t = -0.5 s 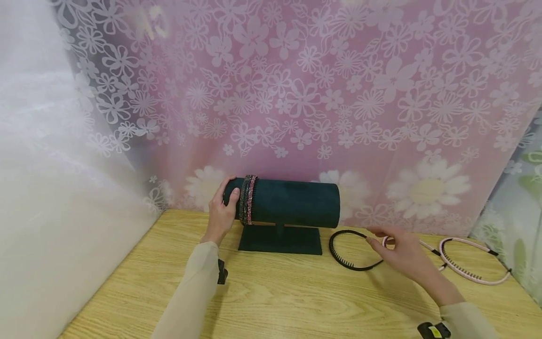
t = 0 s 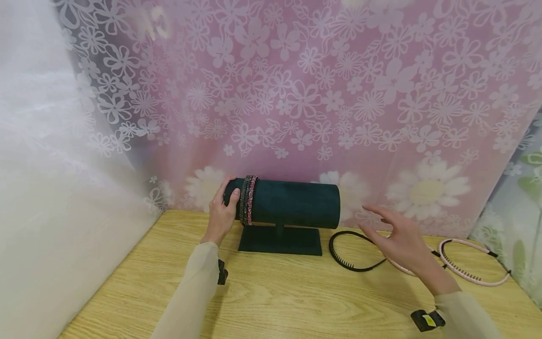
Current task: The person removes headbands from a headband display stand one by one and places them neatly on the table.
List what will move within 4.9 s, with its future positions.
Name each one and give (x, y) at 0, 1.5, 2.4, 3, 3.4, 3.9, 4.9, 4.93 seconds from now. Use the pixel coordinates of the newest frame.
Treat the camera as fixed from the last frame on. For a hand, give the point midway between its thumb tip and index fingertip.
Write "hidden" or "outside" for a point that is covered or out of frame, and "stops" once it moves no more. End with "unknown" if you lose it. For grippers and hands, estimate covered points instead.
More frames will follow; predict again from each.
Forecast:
right hand: (366, 216) (322, 190) (293, 183) (281, 177) (269, 176) (261, 182) (258, 186) (258, 186)

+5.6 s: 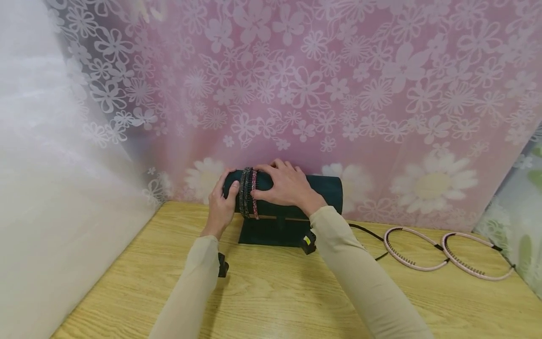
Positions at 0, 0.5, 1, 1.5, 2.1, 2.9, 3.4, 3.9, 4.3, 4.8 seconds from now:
pink beaded headband: (254, 194) (257, 194) (260, 195) (266, 195) (275, 195) (283, 196) (289, 197) (295, 198) (299, 198) (301, 198)
right hand: (259, 180) (263, 181) (265, 181) (272, 181) (280, 181) unknown

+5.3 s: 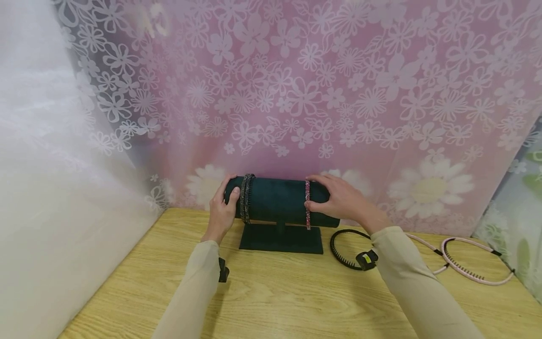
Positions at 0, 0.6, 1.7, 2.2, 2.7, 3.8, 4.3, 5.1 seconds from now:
pink beaded headband: (307, 204) hidden (322, 205) (328, 205) (333, 205) (340, 200) (341, 200) (356, 202)

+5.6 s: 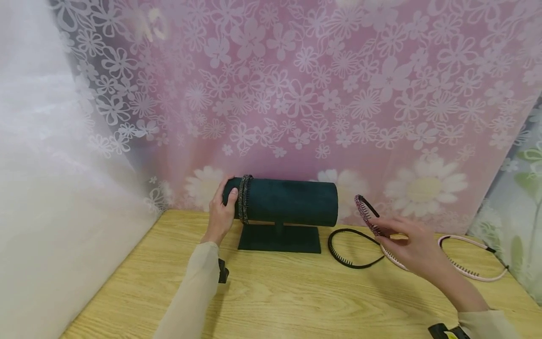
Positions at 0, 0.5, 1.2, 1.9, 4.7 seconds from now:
pink beaded headband: (368, 217) (385, 232) (411, 252) (440, 268) (487, 305)
right hand: (378, 232) (395, 248) (421, 268) (451, 285) (480, 286)

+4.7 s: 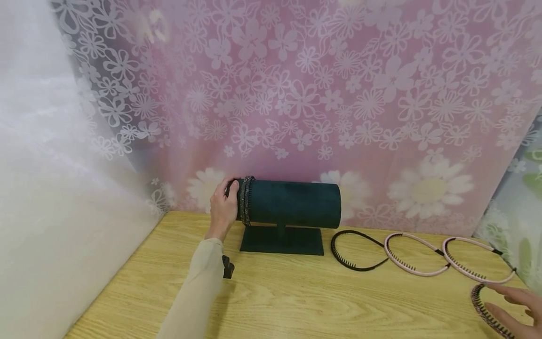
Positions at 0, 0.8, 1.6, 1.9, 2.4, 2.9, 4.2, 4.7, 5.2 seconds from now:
right hand: (488, 290) (433, 251) (392, 230) (375, 221) (355, 212) (329, 203) (272, 186) (262, 184) (255, 186)

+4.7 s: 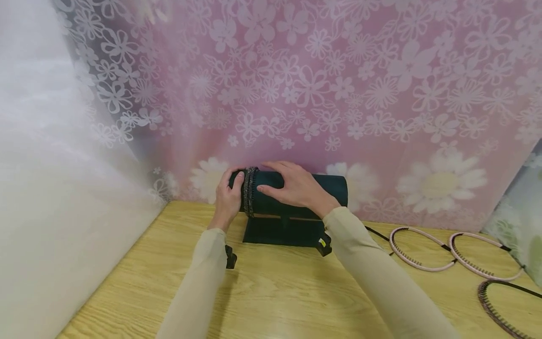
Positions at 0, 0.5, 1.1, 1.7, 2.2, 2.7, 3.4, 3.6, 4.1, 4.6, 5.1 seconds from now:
dark beaded headband: (251, 192) (251, 192) (252, 193) (258, 193) (258, 194) (259, 194) (262, 194) (264, 194) (269, 194) (273, 195) (278, 195)
right hand: (267, 176) (260, 178) (259, 180) (262, 181) (262, 183) (264, 183) (266, 185) (267, 185) (272, 185) (276, 186) (282, 186)

